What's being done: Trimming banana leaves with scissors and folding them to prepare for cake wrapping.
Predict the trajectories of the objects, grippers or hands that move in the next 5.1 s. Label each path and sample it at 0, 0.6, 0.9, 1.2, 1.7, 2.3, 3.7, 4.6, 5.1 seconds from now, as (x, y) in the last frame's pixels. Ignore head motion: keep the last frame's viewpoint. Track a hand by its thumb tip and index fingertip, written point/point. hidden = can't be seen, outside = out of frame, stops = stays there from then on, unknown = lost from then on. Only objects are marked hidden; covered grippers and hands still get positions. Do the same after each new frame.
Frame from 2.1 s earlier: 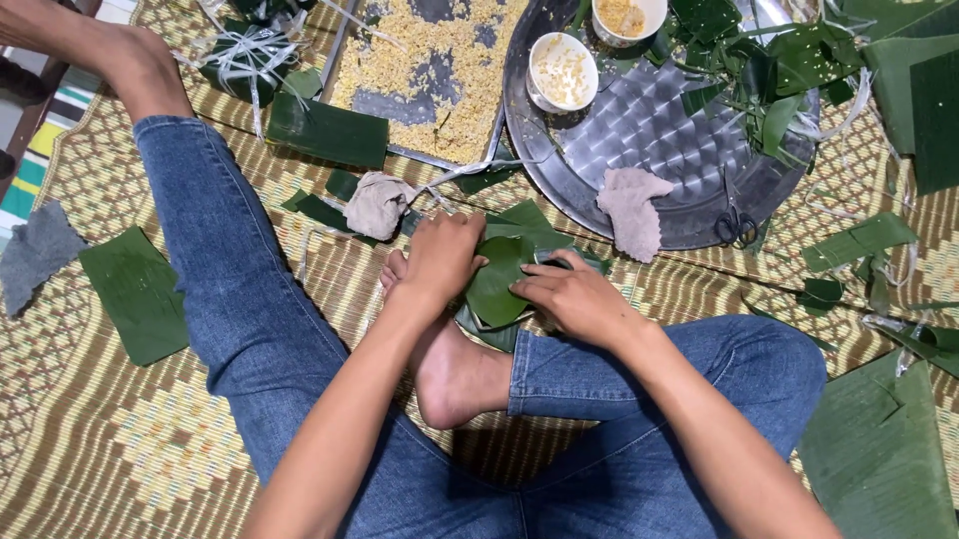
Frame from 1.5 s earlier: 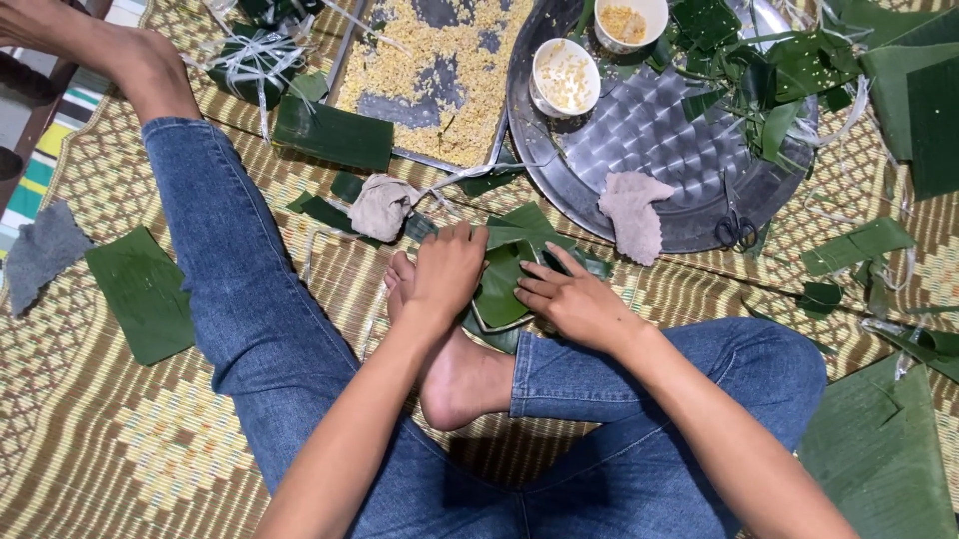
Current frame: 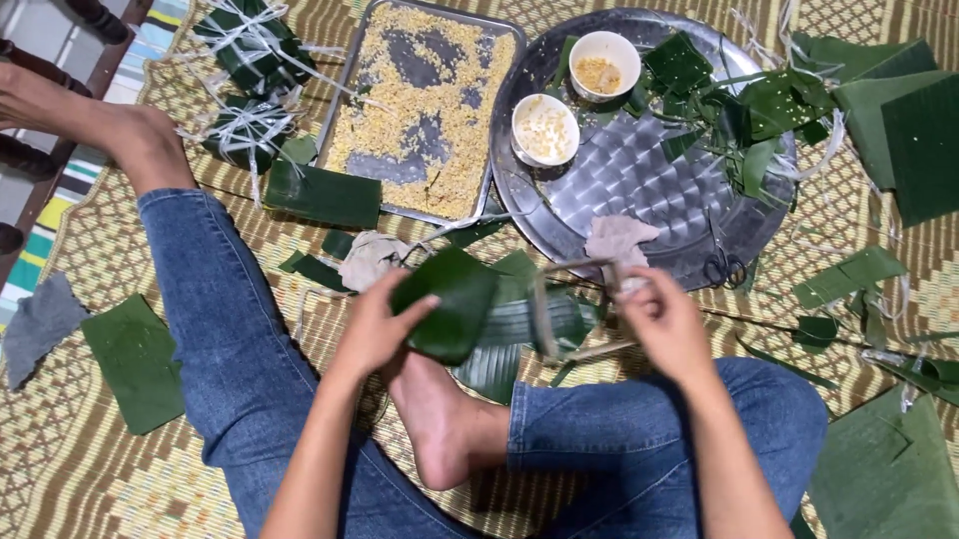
square wooden mold frame: (581, 310) (576, 313) (546, 308) (527, 320) (526, 315) (561, 287) (695, 184) (471, 261) (561, 351)
large pale green banana leaf: (884, 472) (884, 472) (918, 532) (906, 530) outside (855, 469) (713, 335) (686, 326) (709, 348)
left hand: (433, 302)/(419, 277) (541, 306)/(532, 270) (512, 304)/(507, 261) (499, 312)/(488, 275) (499, 303)/(485, 269) (528, 272)/(517, 244) (637, 239)/(594, 149) (455, 192)/(439, 186) (600, 219)/(575, 142)
right hand: (625, 307)/(622, 273) (627, 316)/(632, 285) (904, 456)/outside (896, 481)/outside outside (913, 359)/(916, 331) (698, 227)/(694, 215) (746, 266)/(725, 259) (751, 250)/(734, 248)

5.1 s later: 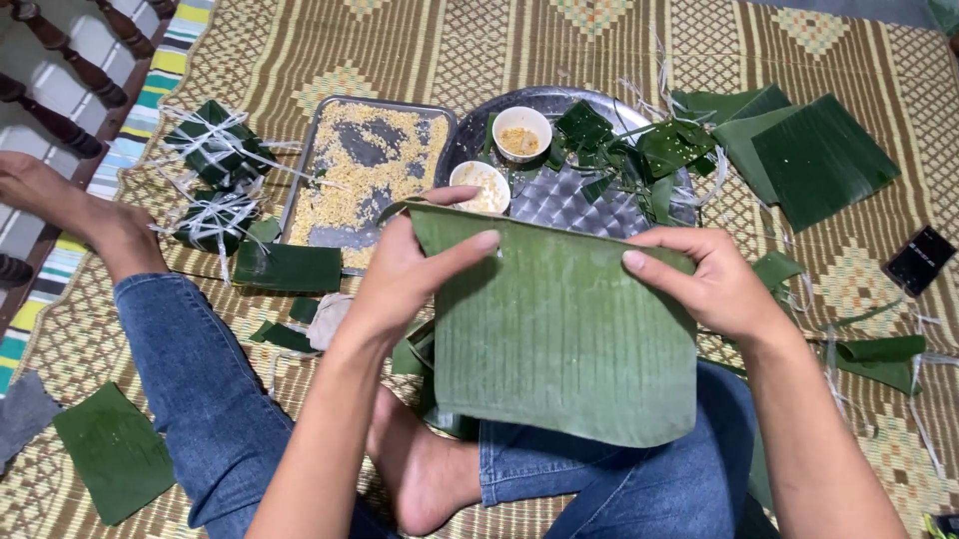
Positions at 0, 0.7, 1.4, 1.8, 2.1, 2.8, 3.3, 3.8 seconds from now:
large pale green banana leaf: (566, 329) (553, 314) (552, 308) (561, 306) (559, 306) (607, 308) (696, 342) (600, 338)
torn banana leaf half: hidden hidden hidden hidden hidden (480, 331) (344, 332) (49, 435)
left hand: (495, 249)/(473, 194) (548, 239)/(534, 230) (515, 263)/(509, 254) (523, 288)/(527, 274) (534, 305)/(542, 290) (459, 322)/(482, 315) (317, 341)/(312, 369) (260, 264)/(267, 250)
right hand: (632, 263)/(619, 263) (564, 241)/(559, 244) (571, 219)/(576, 220) (563, 228)/(565, 228) (570, 228)/(571, 228) (589, 236)/(598, 237) (625, 266)/(629, 268) (605, 233)/(585, 228)

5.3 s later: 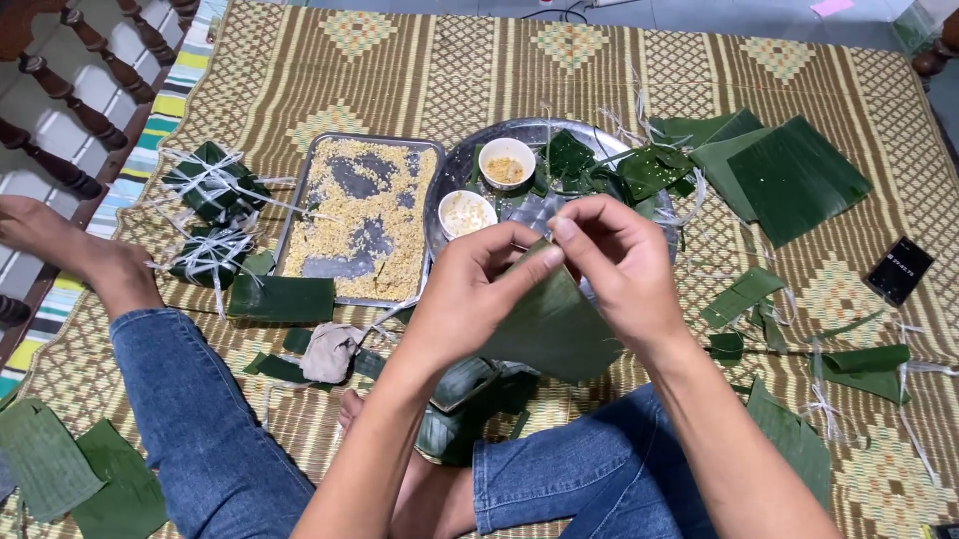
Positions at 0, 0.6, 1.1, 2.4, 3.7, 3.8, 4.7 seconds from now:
large pale green banana leaf: (554, 322) (546, 334) (520, 310) (438, 233) (538, 312) (543, 308) (524, 338)
left hand: (553, 260)/(555, 263) (530, 274)/(529, 270) (554, 304)/(540, 261) (386, 185)/(378, 159) (519, 235)/(517, 240) (523, 233)/(519, 239) (516, 279)/(514, 278)
right hand: (561, 223)/(557, 229) (606, 206)/(590, 214) (579, 216)/(569, 215) (594, 285)/(603, 271) (557, 249)/(562, 263) (559, 247)/(560, 260) (549, 255)/(552, 257)

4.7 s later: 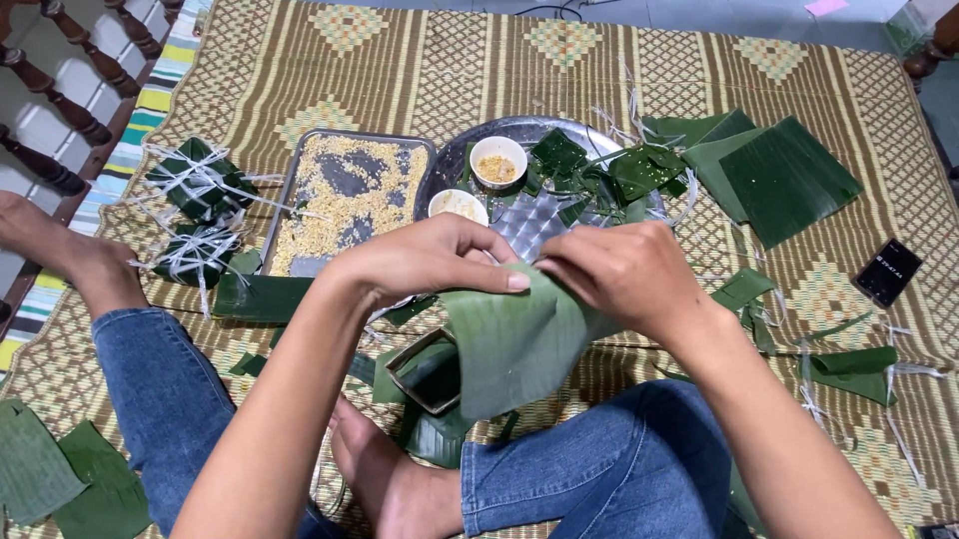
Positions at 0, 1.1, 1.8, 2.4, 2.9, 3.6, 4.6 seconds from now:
large pale green banana leaf: (521, 337) (410, 355) (443, 319) (434, 372) (438, 377) (441, 383) (456, 278)
torn banana leaf strip: hidden (680, 321) (765, 452) stops
flat pinkish-grey wiping cloth: (544, 315) (544, 315) (544, 315) (544, 315) (544, 315) (544, 315) (555, 374)
left hand: (514, 278)/(513, 276) (417, 314)/(430, 300) (425, 328)/(412, 288) (403, 346)/(396, 329) (409, 357)/(391, 351) (408, 364)/(401, 358) (398, 325)/(395, 315)
right hand: (547, 254)/(550, 256) (677, 241)/(675, 222) (622, 410)/(617, 383) (469, 402)/(473, 362) (489, 407)/(474, 394) (489, 402)/(470, 395) (562, 365)/(563, 340)

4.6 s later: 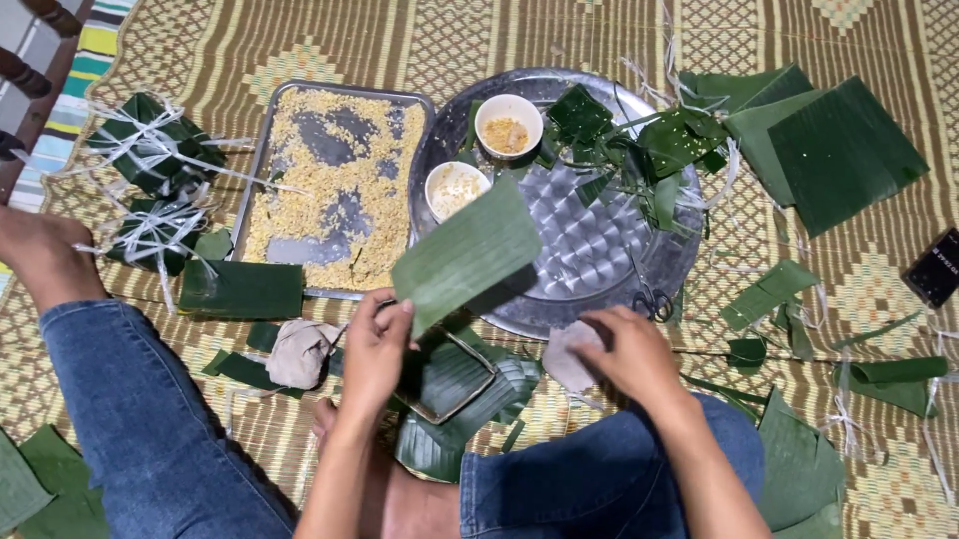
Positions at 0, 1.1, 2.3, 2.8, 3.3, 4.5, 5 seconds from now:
large pale green banana leaf: (468, 255) (539, 279) (561, 272) (558, 258) (557, 262) stops
flat pinkish-grey wiping cloth: (572, 356) (624, 269) (640, 248) (548, 278) (566, 284) (592, 255) (589, 262)
left hand: (403, 308)/(400, 295) (499, 300)/(502, 309) (536, 327)/(547, 311) (555, 366)/(540, 316) (549, 369)/(538, 319) (545, 369)/(543, 315) (551, 378)/(542, 315)
right hand: (581, 349)/(583, 322) (575, 266)/(575, 237) (657, 266)/(660, 227) (539, 300)/(544, 265) (528, 307)/(524, 285) (556, 272)/(570, 243) (552, 281)/(571, 255)

